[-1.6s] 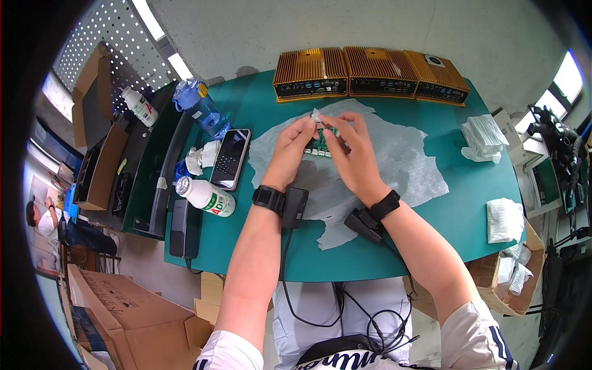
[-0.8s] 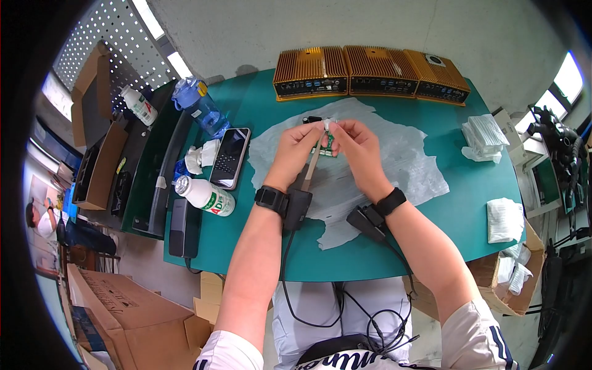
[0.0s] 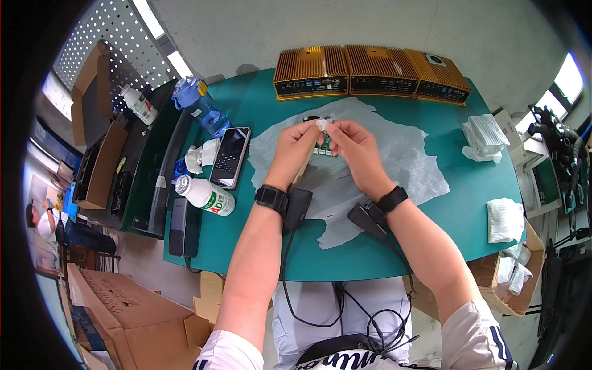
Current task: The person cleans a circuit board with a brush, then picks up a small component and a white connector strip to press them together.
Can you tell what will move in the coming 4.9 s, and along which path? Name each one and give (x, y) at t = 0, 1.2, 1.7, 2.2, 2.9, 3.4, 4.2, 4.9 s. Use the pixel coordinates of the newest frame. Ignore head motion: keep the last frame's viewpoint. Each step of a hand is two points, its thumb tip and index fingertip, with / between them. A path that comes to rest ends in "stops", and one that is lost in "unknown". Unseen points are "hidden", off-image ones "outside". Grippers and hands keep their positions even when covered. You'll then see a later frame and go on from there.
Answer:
left hand: (321, 127)/(326, 136) (325, 127)/(331, 118) (323, 127)/(325, 124) (324, 124)/(327, 125) (323, 125)/(325, 126) stops

